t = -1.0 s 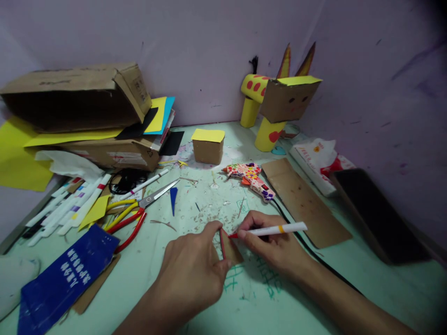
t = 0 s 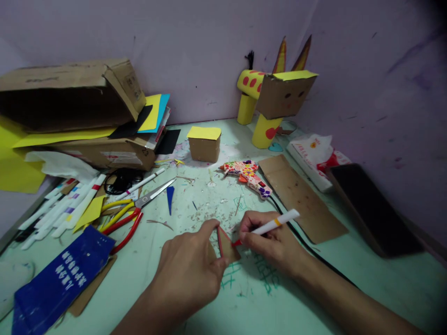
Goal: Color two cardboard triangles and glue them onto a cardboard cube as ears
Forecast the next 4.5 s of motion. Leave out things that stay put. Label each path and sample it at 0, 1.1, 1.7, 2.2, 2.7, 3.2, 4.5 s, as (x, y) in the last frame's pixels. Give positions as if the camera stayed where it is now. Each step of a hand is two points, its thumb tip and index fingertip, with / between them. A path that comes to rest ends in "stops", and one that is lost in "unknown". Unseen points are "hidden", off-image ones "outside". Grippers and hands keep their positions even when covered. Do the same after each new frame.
right hand: (241, 238)/(246, 243) (236, 231)/(234, 234) (241, 237)/(241, 241) (245, 240)/(245, 244) (248, 245)/(249, 248) (250, 250)/(251, 253) (229, 226)/(231, 231)

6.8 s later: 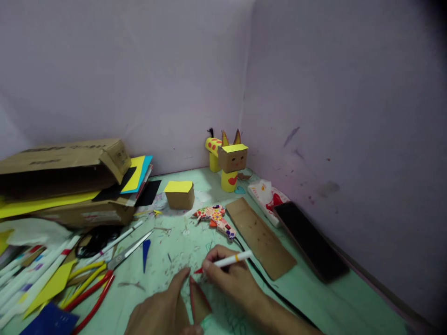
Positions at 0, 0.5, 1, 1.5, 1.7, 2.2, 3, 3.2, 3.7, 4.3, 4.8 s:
white marker with red tip: (224, 262) (240, 244) (224, 260) (222, 269) (222, 268) (223, 268) (233, 292) (233, 294) (233, 299) (232, 303) (237, 287)
small white marker cap: hidden (147, 296) (170, 294) hidden hidden hidden hidden hidden hidden hidden hidden
left hand: (184, 322)/(185, 270) (160, 306)/(167, 293) (183, 321)/(187, 277) (197, 325)/(193, 284) (199, 318)/(194, 283) (199, 324)/(193, 282) (195, 330)/(196, 285) (197, 332)/(195, 283) (189, 327)/(195, 284) (187, 298)/(196, 281) (187, 300)/(196, 281)
right hand: (205, 265)/(206, 270) (218, 240)/(222, 248) (201, 268)/(207, 274) (199, 279)/(206, 286) (198, 280)/(206, 286) (200, 280)/(207, 287) (202, 298)/(207, 313) (202, 300)/(206, 313) (203, 308)/(210, 325) (202, 312)/(209, 329) (208, 296)/(216, 312)

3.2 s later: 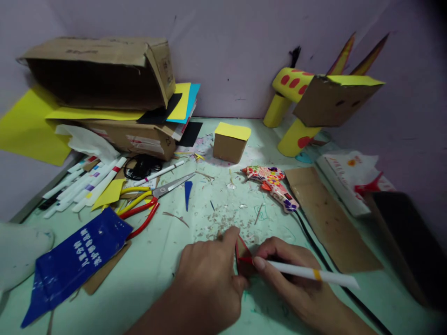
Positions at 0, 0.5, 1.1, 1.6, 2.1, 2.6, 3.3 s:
white marker with red tip: (298, 271) (297, 275) (297, 280) (310, 269) (311, 257) (327, 246) (329, 273)
left hand: (237, 278)/(235, 235) (235, 276)/(237, 237) (231, 248)/(238, 235) (230, 250)/(237, 235) (234, 252)/(236, 227) (236, 270)/(238, 280) (263, 279)/(251, 243)
right hand: (252, 259)/(253, 271) (253, 267)/(258, 284) (253, 271)/(258, 288) (264, 260)/(269, 277) (269, 257)/(278, 270) (284, 230)/(283, 243) (284, 261)/(281, 278)

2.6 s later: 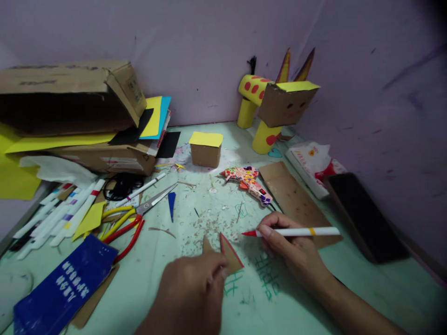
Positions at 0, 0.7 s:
white marker with red tip: (292, 233) (292, 256)
left hand: (222, 270)/(227, 279) (241, 273)/(234, 242)
right hand: (258, 225)/(260, 237) (256, 253)/(258, 269)

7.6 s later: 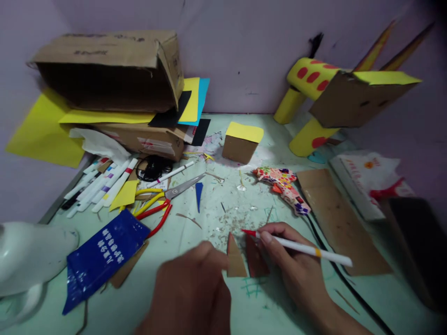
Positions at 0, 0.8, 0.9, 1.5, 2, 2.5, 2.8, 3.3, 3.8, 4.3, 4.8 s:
white marker with red tip: (297, 247) (292, 245) (289, 246) (283, 247) (296, 254) (281, 245) (286, 246) (287, 248) (288, 249) (290, 255) (289, 258)
right hand: (260, 231)/(258, 238) (255, 232)/(254, 238) (252, 235)/(251, 241) (249, 246)/(251, 253) (256, 241)/(254, 245) (251, 243)/(245, 243) (253, 246)/(252, 253) (255, 254)/(258, 262) (256, 255)/(258, 263) (256, 252)/(257, 262) (256, 262)/(259, 274)

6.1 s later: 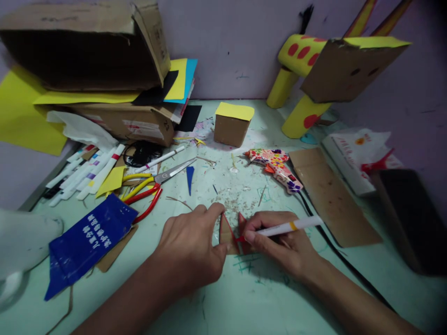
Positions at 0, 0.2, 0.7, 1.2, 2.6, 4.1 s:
left hand: (220, 239)/(222, 214) (220, 239)/(222, 214) (221, 239)/(222, 213) (222, 237)/(223, 213) (223, 249)/(224, 216) (217, 248)/(222, 220)
right hand: (248, 236)/(250, 249) (249, 241)/(252, 253) (249, 243)/(252, 255) (246, 232)/(249, 243) (244, 229)/(243, 238) (243, 220)/(244, 232)

